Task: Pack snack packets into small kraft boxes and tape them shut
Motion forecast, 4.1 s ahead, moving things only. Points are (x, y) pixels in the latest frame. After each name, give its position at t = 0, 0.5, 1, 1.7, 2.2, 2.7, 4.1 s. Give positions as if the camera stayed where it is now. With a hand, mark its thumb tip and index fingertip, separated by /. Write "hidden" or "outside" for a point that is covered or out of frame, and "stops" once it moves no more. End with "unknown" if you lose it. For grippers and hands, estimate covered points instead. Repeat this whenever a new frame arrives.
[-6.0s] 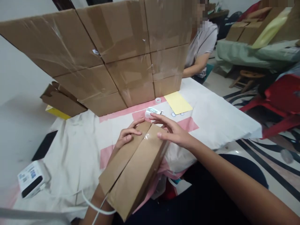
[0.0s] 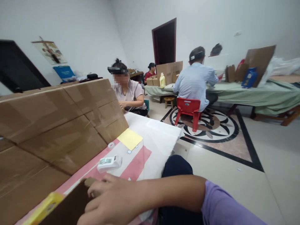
small kraft box: (70, 206) outside outside outside outside outside outside
right hand: (89, 224)/outside (88, 224)/(86, 224) (87, 219)/(94, 214) (85, 211)/(74, 187) (79, 214)/(80, 207) (83, 197)/(75, 173) (112, 160)/(115, 159)

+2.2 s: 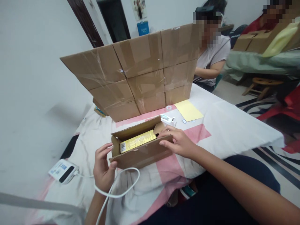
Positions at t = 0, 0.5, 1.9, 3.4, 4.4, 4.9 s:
small kraft box: (140, 145) (142, 142) (144, 140) (146, 142) (145, 142) (148, 139)
left hand: (115, 160)/(112, 147) (124, 149)/(111, 137) (143, 154)/(137, 137) (143, 154)/(136, 138) (142, 154)/(137, 138) (141, 143)/(138, 136)
right hand: (160, 142)/(157, 137) (160, 133)/(157, 114) (170, 120)/(172, 121) (176, 121)/(181, 126) (176, 125)/(178, 126) (165, 136)/(155, 129)

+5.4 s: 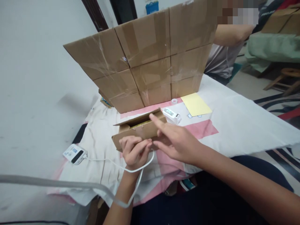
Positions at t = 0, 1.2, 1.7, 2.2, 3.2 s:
small kraft box: (139, 130) (143, 133) (142, 131) (142, 131) (143, 137)
left hand: (149, 142)/(148, 141) (155, 122)/(152, 123) (157, 123)/(153, 114) (154, 118)/(153, 113) (153, 120)/(154, 116)
right hand: (157, 140)/(149, 114) (161, 125)/(153, 118) (161, 125)/(153, 114) (170, 118)/(165, 109) (176, 116)/(178, 113)

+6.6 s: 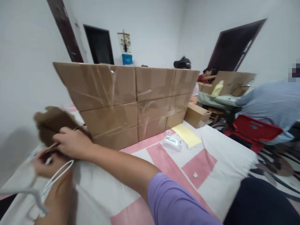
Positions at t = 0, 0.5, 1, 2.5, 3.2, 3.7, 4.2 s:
small kraft box: (59, 130) (148, 164) (221, 205) (195, 206) (192, 210) (189, 207) (186, 202)
right hand: (54, 147)/(56, 145) (163, 180)/(162, 165) (248, 208)/(238, 190) (207, 181)/(197, 165) (190, 141)/(187, 144) (177, 143)/(181, 143) (176, 138)/(182, 142)

